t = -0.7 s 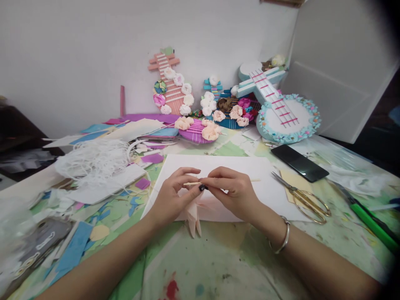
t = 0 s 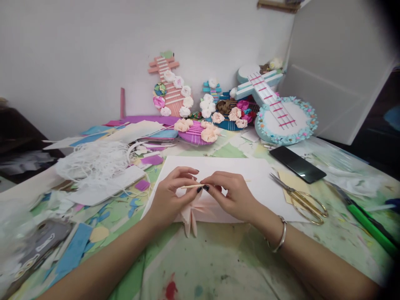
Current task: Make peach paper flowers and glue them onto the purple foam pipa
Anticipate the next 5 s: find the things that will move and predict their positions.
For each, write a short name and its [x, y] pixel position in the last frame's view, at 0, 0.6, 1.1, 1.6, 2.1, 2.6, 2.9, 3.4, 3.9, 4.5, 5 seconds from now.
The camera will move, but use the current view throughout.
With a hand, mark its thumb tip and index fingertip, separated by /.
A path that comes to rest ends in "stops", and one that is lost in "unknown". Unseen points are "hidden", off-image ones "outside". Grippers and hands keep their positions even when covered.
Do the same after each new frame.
right hand: [207, 186]/[201, 188] [205, 185]/[206, 189] [206, 184]/[205, 189] [206, 183]/[209, 192] stops

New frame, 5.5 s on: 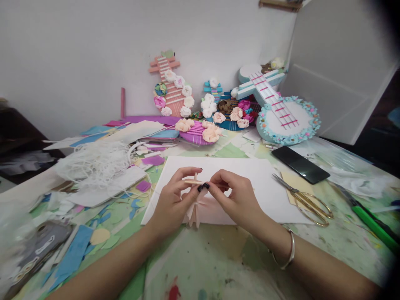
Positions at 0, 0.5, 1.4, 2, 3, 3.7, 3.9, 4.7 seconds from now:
peach paper flower: [196, 206] [195, 205] [195, 203] [195, 203] [198, 200] [198, 197] [196, 194] [196, 193]

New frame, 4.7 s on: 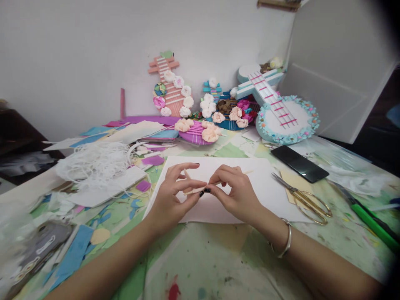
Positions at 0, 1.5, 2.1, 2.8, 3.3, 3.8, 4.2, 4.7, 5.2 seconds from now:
peach paper flower: [196, 193] [197, 197] [197, 197] [197, 190] [195, 193] [195, 199] [194, 205] stops
thin wooden skewer: [214, 185] [214, 187] [214, 186] [214, 184] [210, 185] [208, 188] [206, 190] stops
left hand: [198, 190]/[207, 186] [198, 179]/[199, 185] [198, 185]/[197, 175] [193, 185]/[190, 176] [190, 184]/[191, 180] [197, 184]/[190, 183] [198, 189]/[188, 191] [197, 190]/[189, 186] [199, 195]/[192, 192]
right hand: [208, 185]/[211, 189] [206, 188]/[210, 191] [207, 185]/[210, 189] [207, 183]/[210, 188] [204, 184]/[209, 191] [201, 187]/[209, 196] [200, 189]/[207, 198] stops

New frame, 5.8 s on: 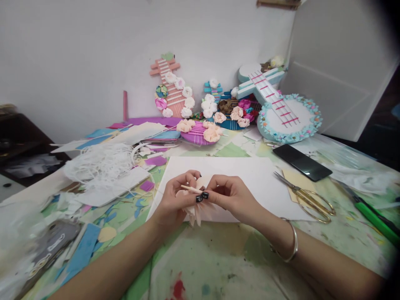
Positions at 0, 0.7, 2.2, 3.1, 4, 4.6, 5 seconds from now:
peach paper flower: [197, 208] [197, 206] [198, 201] [198, 201] [199, 196] stops
thin wooden skewer: [209, 193] [209, 193] [211, 190] [211, 190] [212, 186] stops
left hand: [203, 197]/[193, 193] [201, 196]/[192, 193] [203, 189]/[192, 191] [202, 189]/[192, 190] [202, 185]/[194, 185] stops
right hand: [200, 196]/[209, 199] [202, 192]/[209, 198] [205, 188]/[210, 194] [205, 188]/[211, 194] [208, 185]/[213, 193] stops

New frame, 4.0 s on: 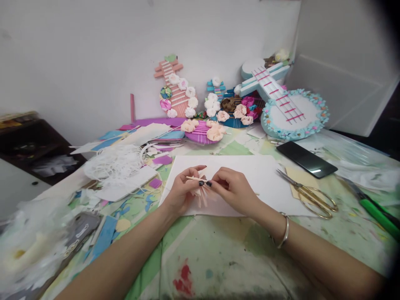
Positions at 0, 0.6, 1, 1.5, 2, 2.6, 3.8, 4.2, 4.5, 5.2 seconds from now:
peach paper flower: [202, 192] [203, 191] [204, 191] [204, 190] [204, 186] [205, 192] [215, 200] [211, 201] [212, 202] [212, 198]
thin wooden skewer: [214, 182] [214, 182] [216, 182] [218, 184] [217, 182] [214, 183] [223, 173] [218, 176] stops
left hand: [205, 182]/[197, 182] [206, 184]/[197, 182] [205, 184]/[197, 182] [205, 182]/[197, 181] [202, 182]/[201, 180] [202, 183]/[202, 182] [207, 186]/[209, 193] [212, 183]/[213, 180] [213, 191]/[211, 187] [210, 187]/[204, 185]
right hand: [211, 182]/[215, 190] [211, 182]/[215, 189] [211, 183]/[214, 189] [212, 183]/[213, 192] [215, 184]/[213, 186] [220, 183]/[216, 187] [214, 178]/[217, 182] [211, 183]/[213, 183] [211, 184]/[212, 185] [214, 191]/[211, 182]

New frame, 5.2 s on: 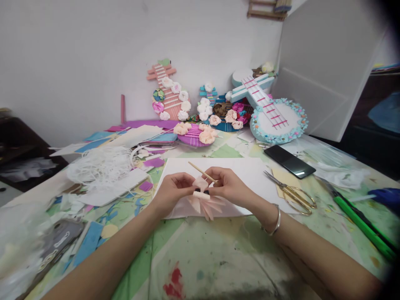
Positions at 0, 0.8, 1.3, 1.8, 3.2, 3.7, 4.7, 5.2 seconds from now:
peach paper flower: [203, 199] [201, 202] [200, 204] [198, 204] [194, 202] [192, 202] [195, 202] [197, 202]
thin wooden skewer: [211, 178] [206, 184] [203, 184] [204, 184] [212, 180] stops
left hand: [201, 189]/[196, 187] [200, 193]/[198, 184] [201, 191]/[202, 183] [201, 192]/[200, 182] [195, 185]/[193, 183] [194, 183]/[192, 178] [198, 187]/[196, 180] [200, 189]/[199, 180]
right hand: [206, 192]/[202, 184] [206, 194]/[201, 185] [210, 182]/[202, 181] [209, 183]/[202, 186] [212, 182]/[210, 186] [210, 182]/[209, 185] [200, 182]/[215, 191] [201, 182]/[215, 189]

